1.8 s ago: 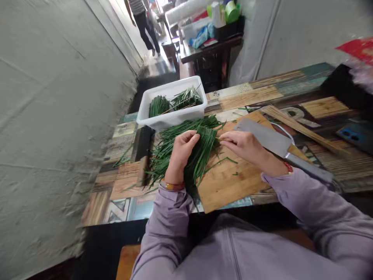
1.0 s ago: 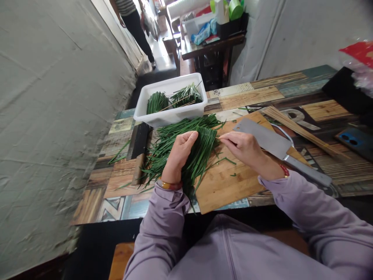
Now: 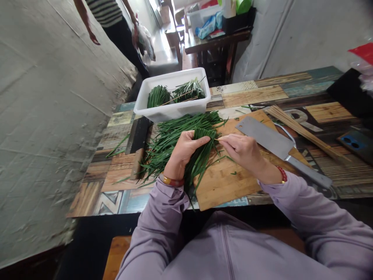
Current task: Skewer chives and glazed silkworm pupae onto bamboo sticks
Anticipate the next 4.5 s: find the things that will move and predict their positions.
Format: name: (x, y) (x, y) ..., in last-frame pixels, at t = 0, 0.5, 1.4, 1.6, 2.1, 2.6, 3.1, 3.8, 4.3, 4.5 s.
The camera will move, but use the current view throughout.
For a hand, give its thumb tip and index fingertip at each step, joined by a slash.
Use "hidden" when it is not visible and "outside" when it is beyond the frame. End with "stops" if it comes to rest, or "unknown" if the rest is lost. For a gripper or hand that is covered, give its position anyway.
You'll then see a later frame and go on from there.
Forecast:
left hand: (212, 139)/(209, 139) (213, 140)/(208, 140) (208, 134)/(203, 142) (212, 135)/(206, 142) (217, 141)/(214, 139) (219, 143)/(216, 142) (216, 140)/(214, 138) (216, 140)/(212, 140) (206, 131)/(204, 133) (208, 132)/(206, 134)
right hand: (221, 142)/(217, 145) (221, 143)/(218, 146) (223, 141)/(219, 145) (222, 141)/(220, 147) (219, 139)/(216, 137) (217, 138)/(216, 140) (220, 139)/(216, 135) (222, 140)/(221, 146) stops

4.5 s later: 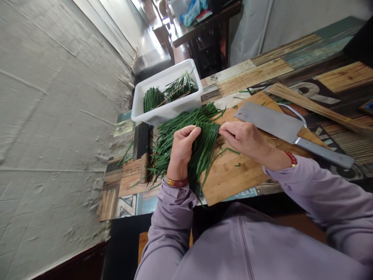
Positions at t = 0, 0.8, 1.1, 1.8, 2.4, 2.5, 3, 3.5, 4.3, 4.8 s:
bamboo skewer threaded with chives: (205, 145) (206, 143) (204, 147) (206, 160) (207, 162) (207, 161) (208, 161) (206, 157) (210, 156) (210, 156)
left hand: (202, 129)/(202, 130) (214, 140)/(211, 133) (215, 146)/(212, 138) (217, 154)/(216, 146) (217, 155)/(204, 151) (217, 154)/(204, 152) (219, 153)/(210, 151) (205, 137)/(204, 133) (196, 130)/(200, 132) (200, 134)/(201, 133)
right hand: (221, 131)/(222, 138) (223, 128)/(222, 133) (228, 118)/(226, 124) (208, 131)/(216, 137) (209, 130)/(213, 134) (213, 127)/(211, 128) (213, 129)/(216, 134) (214, 132)/(221, 139) (215, 135)/(218, 141) (216, 135)/(218, 141)

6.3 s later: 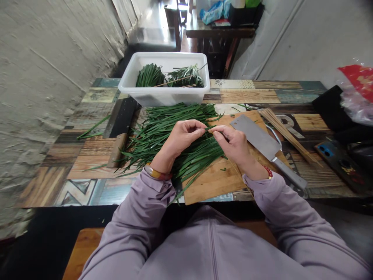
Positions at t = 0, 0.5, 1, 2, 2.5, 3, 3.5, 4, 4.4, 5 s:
left hand: (208, 131)/(207, 132) (209, 132)/(208, 132) (209, 132)/(208, 132) (208, 131)/(208, 132) (208, 132)/(209, 135) (206, 131)/(208, 134) (207, 131)/(209, 136) (210, 136)/(214, 139) (195, 123)/(199, 125) (194, 132)/(197, 133)
right hand: (215, 133)/(209, 133) (214, 133)/(208, 134) (214, 134)/(207, 133) (214, 134)/(208, 133) (214, 133)/(209, 135) (214, 132)/(211, 133) (214, 132)/(211, 122) (215, 131)/(215, 129) (215, 131)/(215, 133) (214, 132)/(213, 135)

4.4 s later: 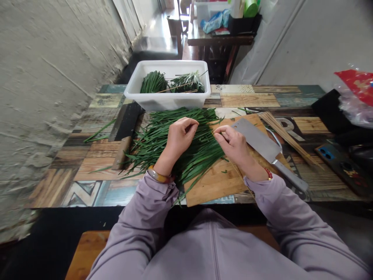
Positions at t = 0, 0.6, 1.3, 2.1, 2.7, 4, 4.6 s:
left hand: (197, 126)/(200, 128) (196, 135)/(198, 136) (200, 132)/(201, 132) (201, 131)/(203, 134) (204, 135)/(206, 136) (204, 131)/(204, 134) (207, 135)/(208, 135)

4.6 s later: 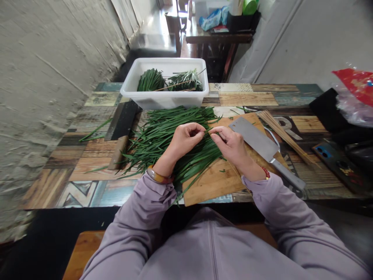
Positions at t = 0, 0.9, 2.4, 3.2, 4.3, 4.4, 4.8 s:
left hand: (204, 134)/(206, 135) (204, 133)/(207, 135) (195, 129)/(199, 130) (193, 131)/(196, 133) (201, 132)/(204, 128) (201, 133)/(205, 131) (203, 134)/(204, 135)
right hand: (212, 135)/(209, 135) (212, 134)/(212, 124) (213, 135)/(211, 136) stops

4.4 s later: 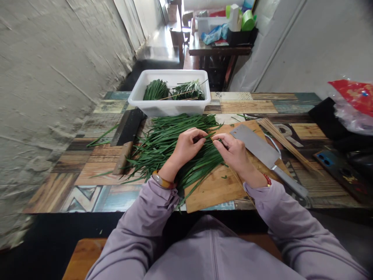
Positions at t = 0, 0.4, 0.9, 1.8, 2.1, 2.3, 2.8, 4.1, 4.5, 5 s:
left hand: (204, 139)/(207, 137) (206, 140)/(207, 141) (206, 140)/(209, 141) (208, 141)/(211, 144) (208, 141)/(211, 144) (192, 129)/(198, 129) (185, 128)/(186, 128) (190, 131)/(192, 131) stops

